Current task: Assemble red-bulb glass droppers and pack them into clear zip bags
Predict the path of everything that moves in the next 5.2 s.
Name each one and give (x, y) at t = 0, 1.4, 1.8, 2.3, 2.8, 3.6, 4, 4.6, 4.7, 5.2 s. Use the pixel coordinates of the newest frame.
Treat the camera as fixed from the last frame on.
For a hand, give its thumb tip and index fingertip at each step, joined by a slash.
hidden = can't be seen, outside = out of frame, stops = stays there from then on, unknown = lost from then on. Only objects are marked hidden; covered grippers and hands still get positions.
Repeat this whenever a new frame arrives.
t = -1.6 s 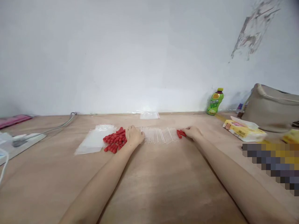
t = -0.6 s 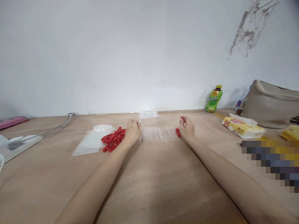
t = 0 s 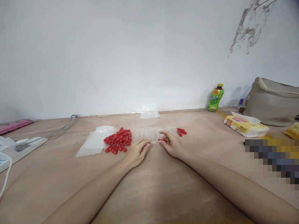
red rubber bulb: (162, 141) (160, 144) (160, 145) (161, 148) (161, 144) (160, 146) (161, 141) (179, 120) (180, 120) (181, 127)
clear glass dropper tube: (151, 142) (152, 144) (153, 146) (153, 147) (153, 145) (152, 147) (153, 143) (180, 132) (183, 132) (187, 133)
right hand: (161, 142)/(159, 135) (159, 147)/(156, 146) (159, 147)/(157, 148) (159, 150)/(156, 149) (159, 146)/(158, 147) (157, 149)/(154, 149) (157, 144)/(154, 142) (176, 122)/(179, 120) (177, 124)/(179, 122) (180, 126)/(183, 126)

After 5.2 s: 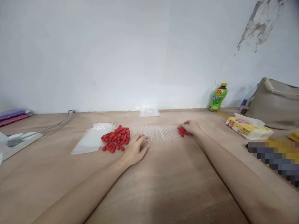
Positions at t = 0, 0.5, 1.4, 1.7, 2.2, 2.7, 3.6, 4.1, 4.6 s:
red rubber bulb: hidden hidden (184, 128) (176, 119) (162, 141) (163, 139) (160, 146) (161, 148) (162, 145)
clear glass dropper tube: hidden hidden hidden hidden hidden (146, 135) (152, 146) stops
left hand: (147, 146)/(150, 139) (147, 146)/(150, 140) (147, 144)/(149, 138) (142, 134)/(140, 132) (144, 130)/(139, 130) (146, 135)/(146, 135) (149, 148)/(152, 149) (150, 150)/(153, 151) (149, 148)/(152, 146)
right hand: (180, 125)/(183, 125) (179, 128)/(183, 129) (181, 127)/(183, 127) (176, 119)/(178, 119) (163, 142)/(160, 141) (165, 141)/(161, 138) (160, 147)/(155, 147) (160, 149)/(157, 149) (161, 147)/(158, 147)

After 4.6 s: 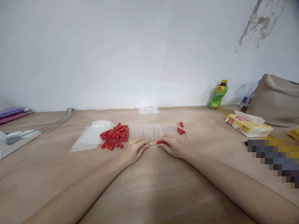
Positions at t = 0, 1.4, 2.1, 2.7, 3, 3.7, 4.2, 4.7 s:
red rubber bulb: (160, 142) (185, 109) (184, 124) hidden hidden (184, 124) stops
clear glass dropper tube: (152, 144) (189, 120) (188, 131) hidden hidden (188, 133) stops
red rubber bulb: (180, 132) (180, 132) (180, 132) (181, 132) (181, 131) (163, 140) (161, 143) (161, 145)
clear glass dropper tube: hidden hidden hidden hidden hidden (149, 139) (152, 143) (154, 146)
left hand: (147, 145)/(151, 143) (148, 147)/(150, 135) (148, 147)/(150, 138) (142, 132)/(139, 131) (144, 127)/(140, 129) (142, 139)/(143, 140) (144, 145)/(151, 142) (144, 149)/(154, 143)
right hand: (160, 144)/(157, 144) (184, 109)/(182, 108) (184, 120)/(184, 122) (177, 130)/(182, 132) (179, 127)/(182, 131) (162, 142)/(158, 140) (162, 144)/(157, 143) (162, 146)/(158, 147)

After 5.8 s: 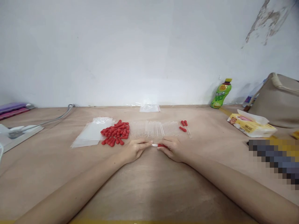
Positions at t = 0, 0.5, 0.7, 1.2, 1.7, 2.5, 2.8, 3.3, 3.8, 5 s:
red rubber bulb: (161, 145) (162, 141) (162, 142) (160, 144) (160, 144) (191, 110) (187, 117) (185, 120) hidden hidden
clear glass dropper tube: (154, 145) (153, 142) (152, 142) (152, 144) (152, 144) (190, 121) (189, 127) (190, 129) hidden hidden
red rubber bulb: (183, 129) (183, 129) (183, 129) (183, 129) (183, 129) (183, 129) (183, 129) (183, 129) (183, 129) (171, 121)
left hand: (146, 147)/(155, 142) (148, 143)/(152, 140) (148, 142)/(151, 140) (149, 144)/(152, 144) (150, 145)/(152, 145) (149, 142)/(152, 138) (150, 143)/(153, 141) (149, 143)/(152, 141) (145, 135)/(144, 132) (148, 124)/(145, 127)
right hand: (160, 148)/(158, 148) (161, 144)/(158, 141) (159, 145)/(158, 144) (158, 146)/(158, 147) (158, 146)/(158, 147) (188, 111)/(190, 108) (183, 120)/(184, 119) (184, 119)/(186, 120) (180, 126)/(185, 130) (170, 119)/(170, 122)

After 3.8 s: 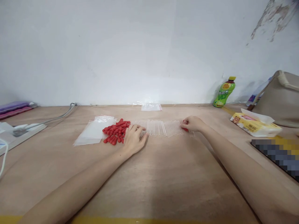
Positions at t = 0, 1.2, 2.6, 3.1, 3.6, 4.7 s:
red rubber bulb: (185, 128) (173, 119) (162, 144) (163, 145) (166, 141) (166, 135)
clear glass dropper tube: hidden (150, 123) (154, 143) (154, 145) (155, 141) (156, 140)
left hand: (147, 133)/(146, 131) (149, 123)/(146, 126) (147, 145)/(156, 142) (148, 147)/(156, 144) (148, 143)/(151, 141) (151, 146)/(154, 137)
right hand: (181, 125)/(187, 129) (172, 118)/(172, 121) (161, 146)/(158, 146) (161, 147)/(158, 147) (164, 142)/(162, 142) (162, 137)/(161, 133)

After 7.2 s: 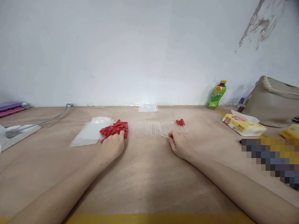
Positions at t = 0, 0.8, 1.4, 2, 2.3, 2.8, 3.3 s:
red rubber bulb: hidden (146, 143) (147, 144) (148, 147) (147, 144) (147, 146) (156, 132)
clear glass dropper tube: (164, 135) (158, 141) (156, 144) (156, 146) (157, 144) (157, 146) (166, 135)
left hand: (122, 139)/(121, 139) (148, 144)/(149, 144) (150, 145)/(151, 145) (151, 148)/(151, 148) (150, 146)/(151, 145) (151, 149)/(152, 148) (148, 145)/(149, 135)
right hand: (169, 137)/(169, 140) (164, 142)/(161, 143) (160, 144)/(156, 146) (161, 148)/(156, 147) (162, 145)/(160, 146) (160, 147)/(158, 150) (168, 135)/(168, 138)

